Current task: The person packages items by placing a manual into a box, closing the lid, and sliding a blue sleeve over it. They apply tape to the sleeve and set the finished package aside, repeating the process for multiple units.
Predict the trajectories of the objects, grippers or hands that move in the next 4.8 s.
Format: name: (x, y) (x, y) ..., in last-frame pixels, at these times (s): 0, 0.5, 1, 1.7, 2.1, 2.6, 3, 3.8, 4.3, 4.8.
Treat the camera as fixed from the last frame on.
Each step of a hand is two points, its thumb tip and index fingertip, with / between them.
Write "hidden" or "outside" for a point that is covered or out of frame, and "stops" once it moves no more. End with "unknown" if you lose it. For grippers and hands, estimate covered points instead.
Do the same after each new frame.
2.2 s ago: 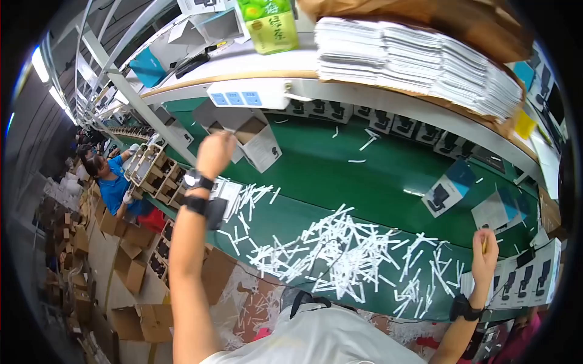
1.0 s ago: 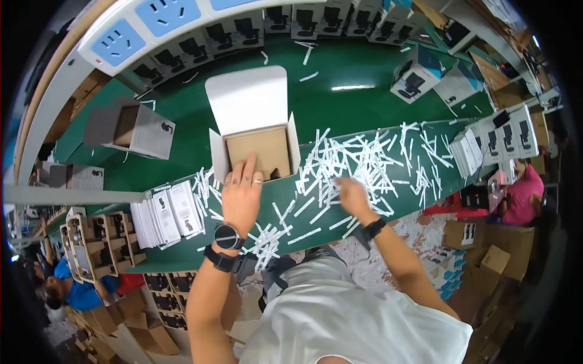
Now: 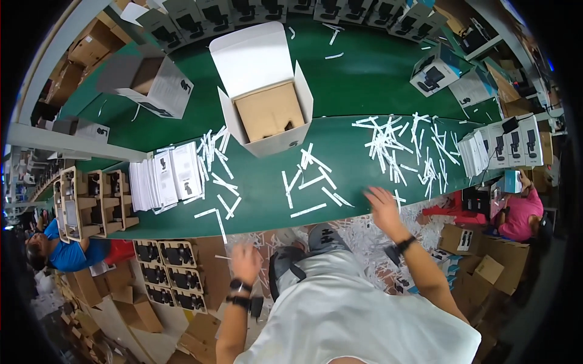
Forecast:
white product box with blue lid: (269, 114) (269, 114) (269, 114) (253, 157) (252, 157) (250, 156) (251, 156) (255, 155) (250, 155) (256, 152)
small yellow-handled tool: hidden hidden (351, 162) (312, 179) (344, 173) (306, 145) (301, 150) hidden hidden hidden
white folded manual: hidden hidden (167, 174) (213, 183) hidden hidden hidden hidden hidden hidden
left hand: (258, 253)/(255, 240) (241, 267)/(242, 264) (176, 184)/(166, 183) (215, 188)/(187, 169) (234, 188)/(211, 169) (266, 192)/(266, 161) (266, 192)/(266, 162) (252, 183)/(255, 158) (254, 192)/(260, 169) (264, 200)/(268, 188)
right hand: (373, 206)/(366, 194) (377, 242)/(370, 236) (334, 163)/(340, 152) (298, 178)/(306, 161) (329, 168)/(325, 157) (295, 145)/(297, 142) (296, 149)/(298, 144) (264, 147)/(275, 152) (281, 151)/(289, 147) (232, 153)/(239, 140)

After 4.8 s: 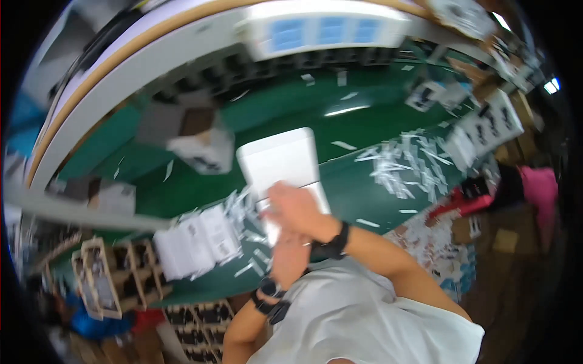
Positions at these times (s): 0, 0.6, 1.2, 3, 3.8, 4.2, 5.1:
white product box with blue lid: (293, 207) (294, 214) (272, 219) (291, 216) (294, 209) (346, 110) (358, 99)
white product box with blue lid: (200, 139) (200, 139) (200, 139) (200, 139) (200, 139) (234, 133) (258, 136)
left hand: (303, 246)/(304, 235) (289, 247)/(297, 219) (259, 242)/(260, 238) (285, 252)/(281, 233) (277, 247)/(266, 198) (241, 152)/(231, 117) (253, 152)/(251, 153)
right hand: (267, 213)/(270, 201) (324, 143)/(326, 146) (276, 231)/(275, 223) (328, 236)/(321, 227) (302, 240)/(291, 210) (333, 126)/(344, 106) (348, 220)/(347, 215)

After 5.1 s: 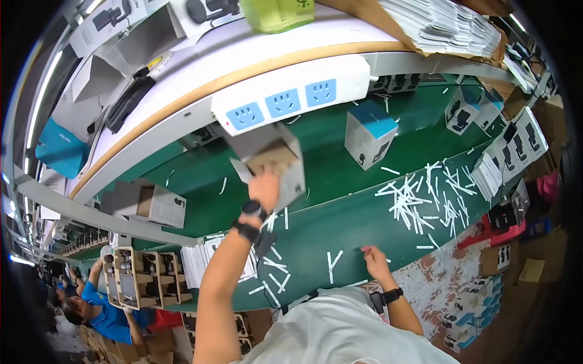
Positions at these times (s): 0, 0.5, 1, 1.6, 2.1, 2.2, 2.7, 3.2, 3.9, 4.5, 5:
white product box with blue lid: (276, 168) (317, 224) (320, 229) (304, 234) (303, 231) (305, 232) (307, 230) (306, 232) (306, 231) (307, 232) (303, 237)
small yellow-handled tool: hidden hidden (363, 244) (356, 252) (340, 239) (345, 225) (344, 220) (336, 226) (288, 229) (351, 180) (307, 242)
white folded manual: hidden (205, 265) (219, 256) hidden hidden hidden hidden hidden hidden hidden hidden
left hand: (272, 183)/(270, 183) (310, 258)/(313, 251) (227, 263)/(222, 267) (278, 245)/(266, 233) (314, 259)/(310, 232) (313, 257)/(314, 233) (312, 257)/(315, 234) (316, 257)/(316, 236) (317, 259)/(318, 243) (319, 265)/(316, 237) (305, 262)/(301, 251)
right hand: (362, 252)/(362, 247) (335, 231)/(339, 222) (349, 246)/(350, 233) (351, 252)/(347, 245) (333, 237)/(331, 229) (339, 225)/(341, 220) (346, 220)/(349, 219) (319, 220)/(329, 223) (277, 231)/(292, 222) (345, 166)/(335, 171) (301, 247)/(304, 241)

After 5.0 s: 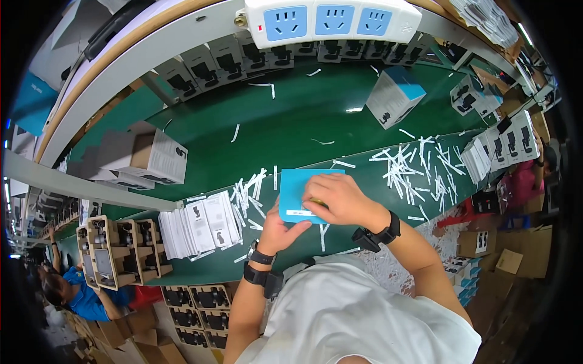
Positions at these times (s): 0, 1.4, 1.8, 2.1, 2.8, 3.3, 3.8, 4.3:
white product box with blue lid: (310, 195) (315, 187) (315, 188) (315, 187) (329, 182) (390, 87) (369, 98) (369, 98)
white product box with blue lid: (158, 156) (158, 156) (158, 156) (158, 156) (158, 156) (181, 150) (283, 159) (307, 181)
small yellow-handled tool: (315, 200) (395, 196) (351, 225) (357, 193) (364, 135) (365, 103) hidden hidden
left hand: (308, 223)/(305, 211) (305, 219)/(292, 191) (300, 224)/(296, 203) (310, 225)/(319, 203) (300, 222)/(301, 175) (174, 152)/(163, 141) (278, 201)/(285, 189) (223, 222)/(211, 213)
right hand: (308, 206)/(312, 199) (377, 201)/(386, 182) (337, 221)/(338, 207) (330, 230)/(328, 216) (319, 219)/(320, 182) (344, 105)/(364, 91) (335, 202)/(340, 182) (343, 193)/(343, 198)

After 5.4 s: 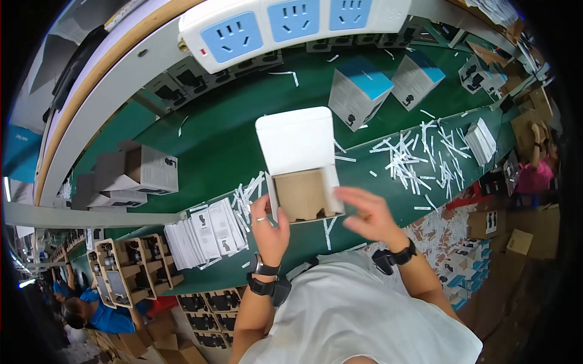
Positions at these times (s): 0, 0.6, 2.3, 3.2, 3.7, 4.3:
white product box with blue lid: (303, 194) (308, 193) (304, 203) (308, 194) (309, 191) (307, 117)
white product box with blue lid: (149, 169) (149, 169) (149, 169) (149, 169) (149, 169) (162, 156)
small yellow-handled tool: hidden (351, 183) (319, 212) (346, 224) hidden hidden
left hand: (281, 212)/(268, 197) (319, 222)/(318, 197) (313, 233)/(307, 215) (301, 228)/(297, 204) (312, 225)/(315, 203) (196, 158)/(187, 147)
right hand: (346, 214)/(341, 196) (344, 180)/(348, 178) (308, 223)/(314, 212) (340, 219)/(335, 209) (326, 219)/(323, 186) (321, 134)/(335, 101)

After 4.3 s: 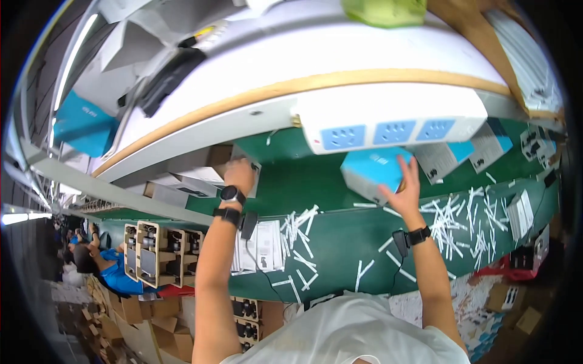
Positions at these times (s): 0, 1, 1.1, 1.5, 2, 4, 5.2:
white product box with blue lid: (375, 173) (398, 148) stops
white product box with blue lid: (233, 168) (365, 238) (358, 241) (349, 246) (349, 246) (345, 241) (347, 247)
white folded manual: hidden (246, 249) (248, 242) (246, 232) (307, 263) hidden hidden
left hand: (262, 176)/(256, 164) (286, 240)/(279, 232) (266, 244)/(252, 234) (247, 245)/(246, 247) (316, 263)/(304, 252) (347, 269)/(357, 254) (358, 267)/(357, 248)
right hand: (383, 188)/(401, 160) (394, 246)/(395, 239) (386, 248)/(388, 238) (403, 265)/(404, 252) (389, 270)/(387, 262) (351, 240)/(358, 237) (356, 250)/(356, 246)

